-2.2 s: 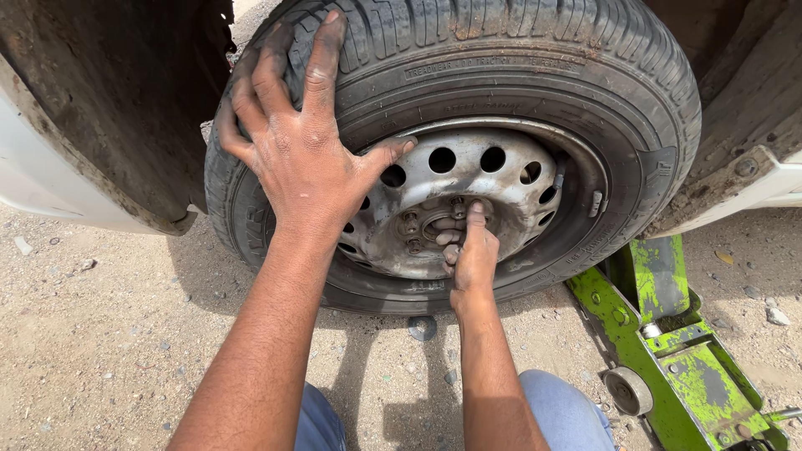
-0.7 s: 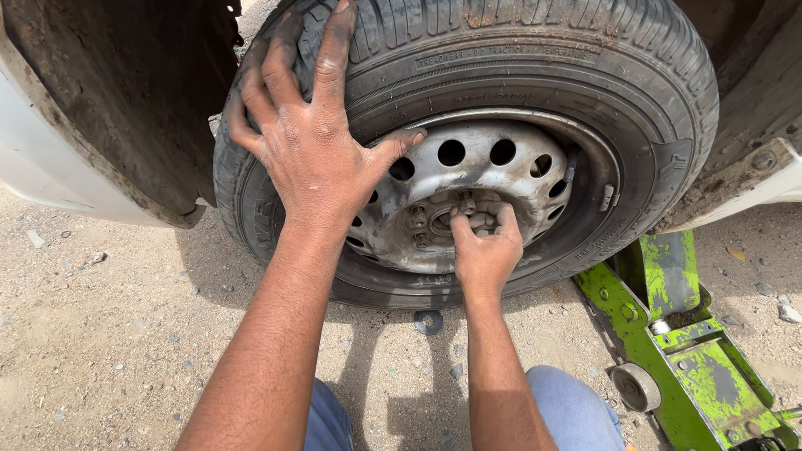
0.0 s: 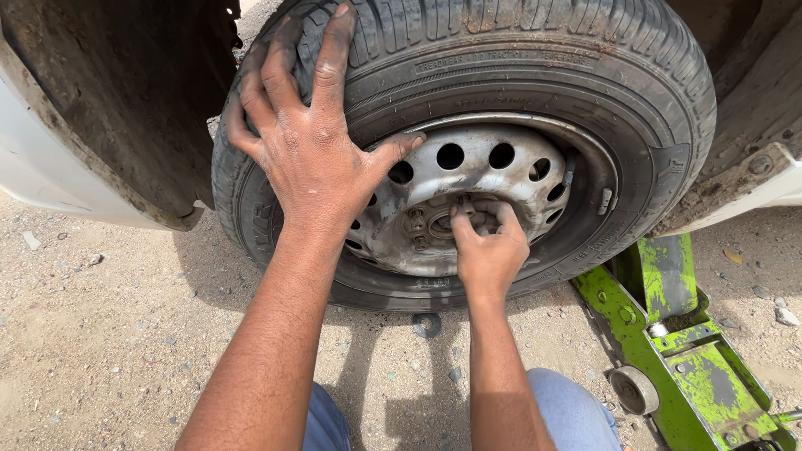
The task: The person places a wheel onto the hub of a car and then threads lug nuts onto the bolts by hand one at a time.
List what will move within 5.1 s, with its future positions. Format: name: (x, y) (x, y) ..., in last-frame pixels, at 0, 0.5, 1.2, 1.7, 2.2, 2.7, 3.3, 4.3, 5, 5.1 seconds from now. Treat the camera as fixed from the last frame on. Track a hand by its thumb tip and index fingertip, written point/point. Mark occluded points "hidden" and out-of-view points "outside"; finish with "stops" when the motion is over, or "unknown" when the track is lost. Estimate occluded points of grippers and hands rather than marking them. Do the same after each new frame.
silver lug nut: (466, 207) (468, 210) (501, 236) (493, 224) (489, 220) (490, 223) (491, 227) (493, 231) (490, 219) (489, 219)
right hand: (460, 206)/(465, 212) (488, 211)/(453, 227) (490, 235)/(502, 235) (485, 233)/(499, 235) (487, 222)/(491, 250) (502, 220)/(481, 236) (510, 220)/(481, 230) (494, 230)/(499, 226) (485, 223)/(499, 224) (489, 223)/(499, 228)

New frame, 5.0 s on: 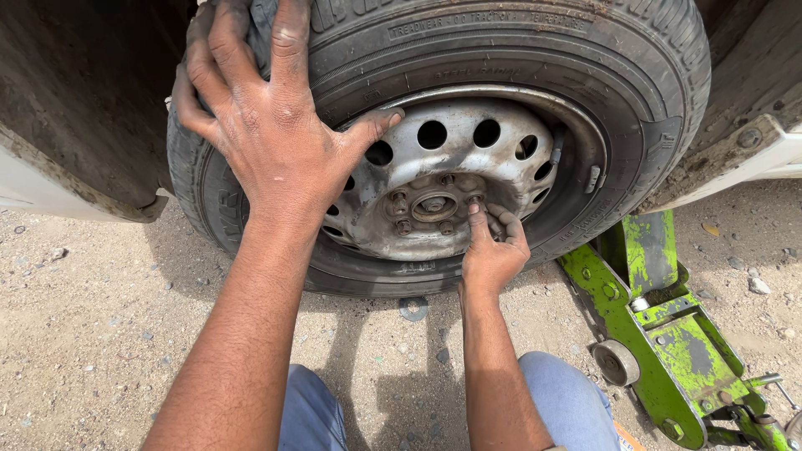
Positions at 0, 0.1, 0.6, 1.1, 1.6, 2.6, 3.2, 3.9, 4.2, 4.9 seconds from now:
right hand: (470, 207)/(484, 208) (475, 207)/(485, 212) (490, 201)/(483, 215) (470, 220)/(481, 219) (467, 222)/(480, 218) (487, 206)/(471, 210) (494, 210)/(467, 225) (461, 219)/(474, 211) (464, 217)/(479, 207) (467, 215)/(483, 202)

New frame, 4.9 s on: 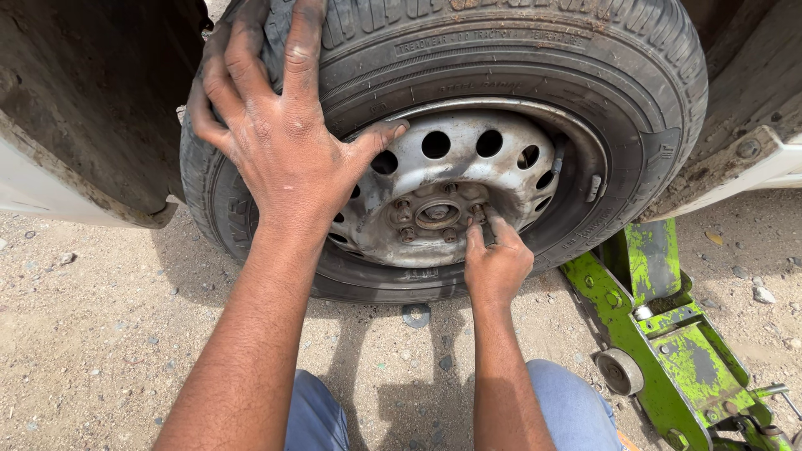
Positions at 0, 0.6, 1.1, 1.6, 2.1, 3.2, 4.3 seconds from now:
right hand: (474, 221)/(490, 208) (480, 209)/(474, 215) (495, 212)/(481, 210) (469, 219)/(475, 219) (468, 221)/(482, 219) (481, 208)/(481, 226) (491, 209)/(482, 213)

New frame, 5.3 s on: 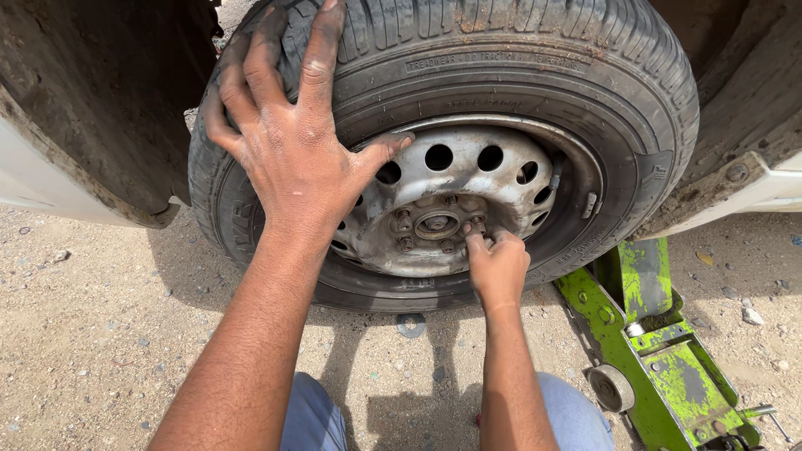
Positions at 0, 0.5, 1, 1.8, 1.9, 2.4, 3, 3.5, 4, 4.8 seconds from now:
silver lug nut: (476, 225) (486, 234) (456, 214) (453, 209) (452, 209) (449, 209) (453, 210) (451, 209) (450, 208) (460, 224)
right hand: (466, 229)/(471, 242) (473, 236)/(484, 230) (446, 216)/(462, 219) (446, 211)/(457, 223) (446, 221)/(458, 223) (440, 216)/(453, 224) (445, 214)/(452, 219) (469, 211)/(453, 206) (470, 209)/(446, 211) (462, 224)/(466, 227)

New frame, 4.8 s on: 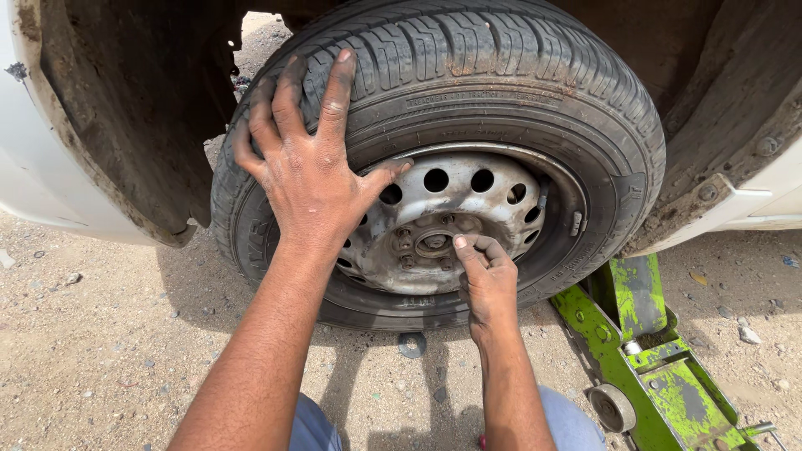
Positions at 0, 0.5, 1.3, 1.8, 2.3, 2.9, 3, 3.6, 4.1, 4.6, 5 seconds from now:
silver lug nut: (460, 239) (467, 298) (415, 309) hidden hidden hidden hidden hidden hidden hidden hidden
silver lug nut: hidden hidden (459, 303) (443, 312) (452, 315) (480, 257) (481, 251) (473, 246) (479, 255) (482, 235) (481, 240)
left hand: (408, 170)/(348, 66) (477, 328)/(458, 284) (429, 321)/(421, 299) (416, 313)/(416, 302) (407, 309)/(414, 301) (513, 82)/(483, 45) (512, 81)/(484, 31) (510, 79)/(498, 16) (499, 94)/(470, 65) (537, 214)/(514, 197) (543, 252)/(521, 231)
right hand: (462, 239)/(466, 243) (492, 285)/(457, 298) (458, 309)/(456, 284) (450, 320)/(450, 294) (454, 322)/(452, 301) (472, 258)/(484, 251) (471, 256)/(485, 250) (475, 249)/(477, 252) (491, 259)/(480, 253) (479, 231)/(475, 253) (474, 239)/(482, 247)

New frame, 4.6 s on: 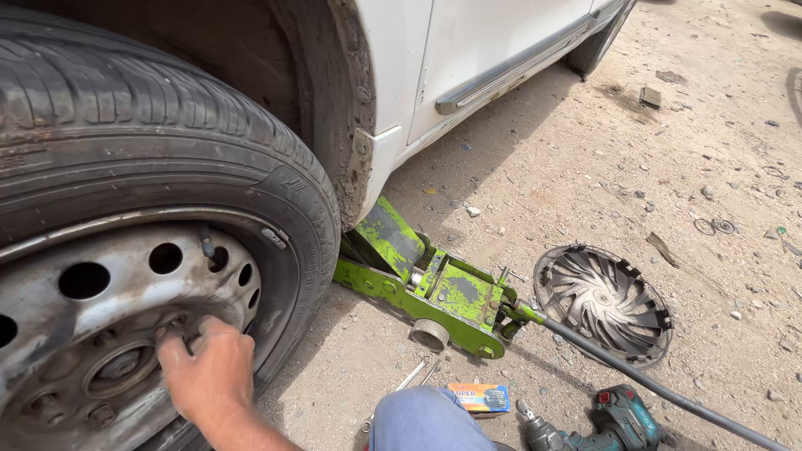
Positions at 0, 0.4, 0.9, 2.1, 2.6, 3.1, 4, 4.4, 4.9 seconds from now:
silver lug nut: (175, 331) (179, 336) (205, 332) (190, 346) (193, 342) (190, 349) (192, 344) (189, 351) (185, 349)
left hand: (158, 308)/(118, 306) (204, 335)/(168, 329) unknown
right hand: (165, 332)/(184, 352) (165, 345)/(190, 339) (211, 329)/(207, 335) (187, 359)/(204, 348) (200, 347)/(212, 341) (194, 362)/(202, 356) (201, 349)/(212, 347) (190, 362)/(202, 354) (189, 352)/(202, 346)

